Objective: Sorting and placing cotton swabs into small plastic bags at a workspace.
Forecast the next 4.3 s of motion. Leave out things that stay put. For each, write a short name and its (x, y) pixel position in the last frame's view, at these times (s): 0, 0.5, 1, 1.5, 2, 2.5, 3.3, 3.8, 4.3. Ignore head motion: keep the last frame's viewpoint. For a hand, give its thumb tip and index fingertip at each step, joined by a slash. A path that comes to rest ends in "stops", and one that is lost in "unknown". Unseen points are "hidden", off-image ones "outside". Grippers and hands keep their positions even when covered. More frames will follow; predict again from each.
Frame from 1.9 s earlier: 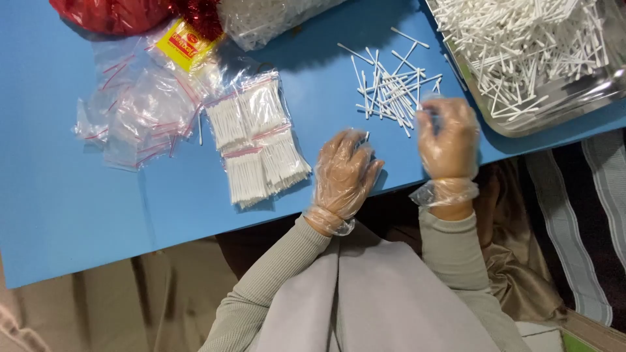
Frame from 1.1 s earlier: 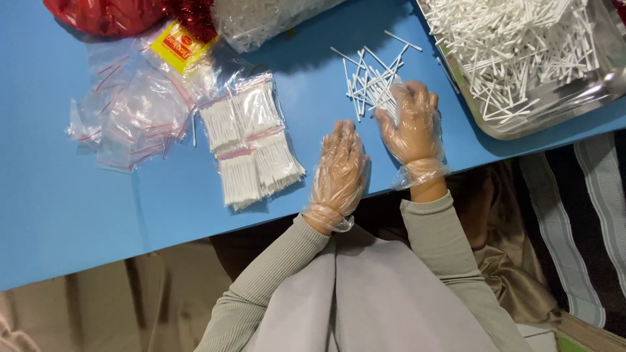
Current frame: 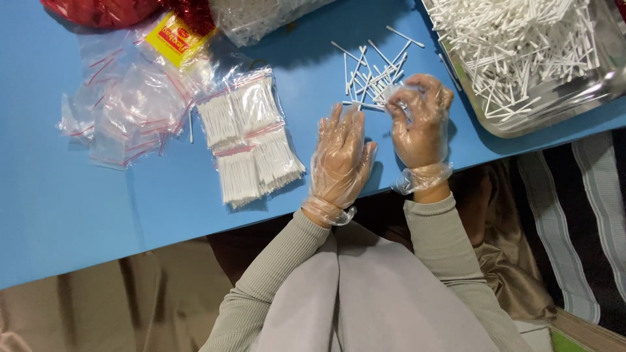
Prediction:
white cotton swab: hidden (394, 139) (368, 139) hidden hidden hidden hidden hidden hidden
left hand: (375, 142)/(362, 111) (369, 148)/(375, 144) (360, 161)/(361, 148) (364, 143)/(361, 126) (369, 116)/(355, 105) (366, 130)/(362, 114) (363, 119)/(360, 100) (366, 117)/(359, 105) (374, 135)/(373, 136)
right hand: (386, 101)/(391, 106) (379, 142)/(397, 130) (363, 146)/(365, 145) (383, 104)/(378, 97) (377, 95)/(377, 95) (376, 136)/(377, 136) (370, 96)/(376, 98) (373, 99)/(376, 104) (391, 127)/(396, 125)

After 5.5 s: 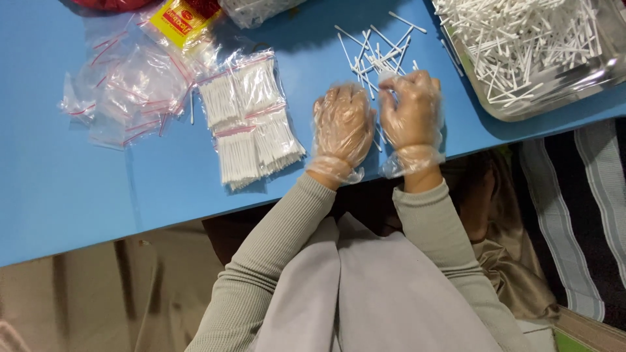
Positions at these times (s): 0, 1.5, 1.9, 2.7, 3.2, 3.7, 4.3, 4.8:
white cotton swab: hidden hidden hidden hidden hidden (382, 128) (357, 140) hidden
left hand: (373, 111)/(363, 100) (369, 151)/(360, 124) (368, 157)/(367, 129) (366, 113)/(358, 83) (361, 114)/(354, 86) (378, 129)/(378, 113) (359, 147)/(357, 143) (367, 140)/(366, 123)
right hand: (384, 95)/(383, 88) (380, 136)/(386, 134) (374, 141)/(376, 136) (368, 87)/(374, 89) (378, 83)/(382, 87) (382, 131)/(389, 129) (356, 131)/(360, 129) (377, 95)/(380, 91)

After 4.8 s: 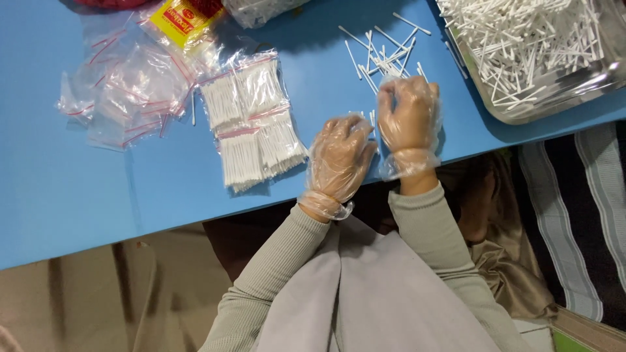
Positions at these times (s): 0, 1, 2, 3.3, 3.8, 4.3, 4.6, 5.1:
left hand: (373, 143)/(372, 126) (375, 130)/(372, 96) (355, 146)/(346, 126) (332, 134)/(327, 109) (370, 162)/(351, 129) (367, 151)/(351, 124) (382, 155)/(351, 122) (372, 155)/(351, 120)
right hand: (382, 96)/(385, 92) (386, 132)/(389, 129) (367, 91)/(367, 88) (344, 103)/(343, 113) (394, 125)/(395, 128) (374, 130)/(373, 131) (382, 115)/(367, 100) (367, 120)/(355, 106)

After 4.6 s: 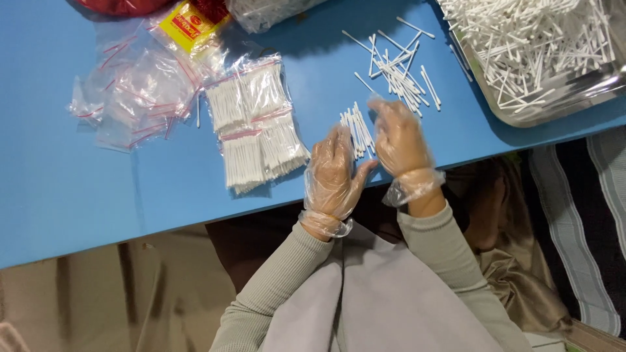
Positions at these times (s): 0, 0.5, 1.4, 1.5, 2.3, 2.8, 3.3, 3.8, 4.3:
white cotton swab: (367, 84) (367, 84) (367, 90) (364, 108) (379, 128) hidden hidden hidden hidden
left hand: (378, 161)/(347, 128) (369, 161)/(348, 127) (370, 126)/(349, 91) (369, 123)/(342, 85) (377, 153)/(379, 162) (385, 146)/(377, 122) (417, 120)/(412, 103) (412, 117)/(402, 100) (369, 126)/(367, 114)
right hand: (380, 122)/(365, 107) (366, 127)/(353, 113) (391, 104)/(384, 105) (392, 120)/(383, 120) (374, 143)/(377, 142) (375, 129)/(378, 120) (421, 96)/(430, 97) (419, 105)/(419, 110) (373, 130)/(373, 127)

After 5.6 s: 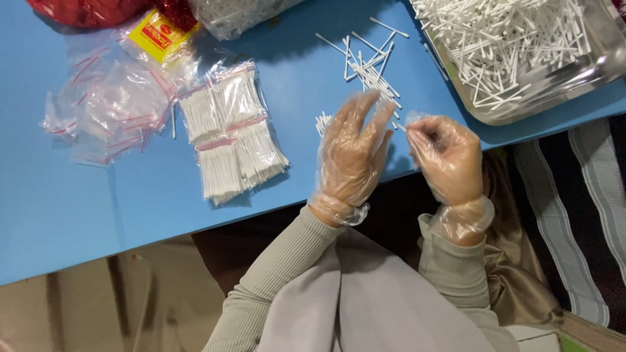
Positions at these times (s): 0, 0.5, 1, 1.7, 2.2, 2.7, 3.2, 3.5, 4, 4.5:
white cotton swab: (403, 128) (378, 156) hidden hidden hidden hidden hidden hidden hidden hidden
white cotton swab: hidden hidden hidden hidden hidden hidden (360, 148) (346, 166) hidden hidden
left hand: (387, 125)/(396, 96) (362, 166)/(363, 156) (358, 163)/(325, 134) (403, 144)/(376, 101) (396, 143)/(376, 104) (382, 135)/(364, 101) (347, 147)/(339, 130) (341, 155)/(322, 127) (336, 159)/(325, 137) (341, 155)/(324, 131)
right hand: (409, 129)/(411, 128) (386, 134)/(386, 144) (362, 117)/(360, 115) (385, 84)/(395, 79) (399, 91)/(400, 95) (404, 96)/(402, 110) (366, 145)/(370, 150) (350, 163)/(351, 166) (349, 142)/(352, 146) (357, 130)/(355, 131)

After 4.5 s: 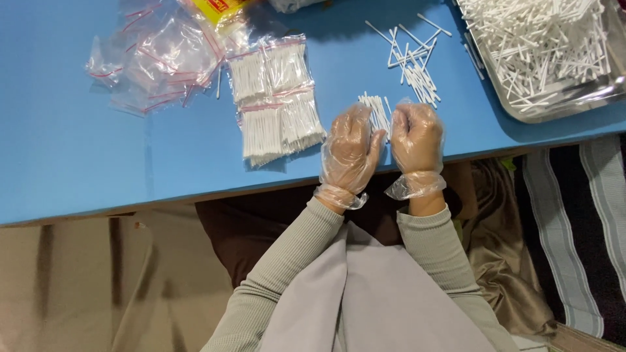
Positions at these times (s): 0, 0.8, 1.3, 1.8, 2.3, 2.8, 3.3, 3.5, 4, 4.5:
small clear zip bag: hidden hidden hidden hidden hidden (121, 110) (123, 112) (118, 113) (169, 148) (270, 142)
left hand: (383, 131)/(370, 107) (361, 148)/(357, 125) (147, 126)/(123, 113) (157, 119)/(140, 104) (153, 114)/(143, 105) (156, 124)/(145, 121) (141, 126)/(137, 128) (117, 125)/(116, 126) (141, 152)/(138, 159) (240, 154)/(250, 149)
right hand: (397, 112)/(394, 114) (364, 99)/(362, 94) (170, 133)/(168, 118) (156, 133)/(156, 118) (143, 129)/(152, 113) (150, 141)/(154, 127) (161, 146)/(155, 116) (151, 142)/(150, 114) (164, 166)/(144, 120) (289, 160)/(290, 143)

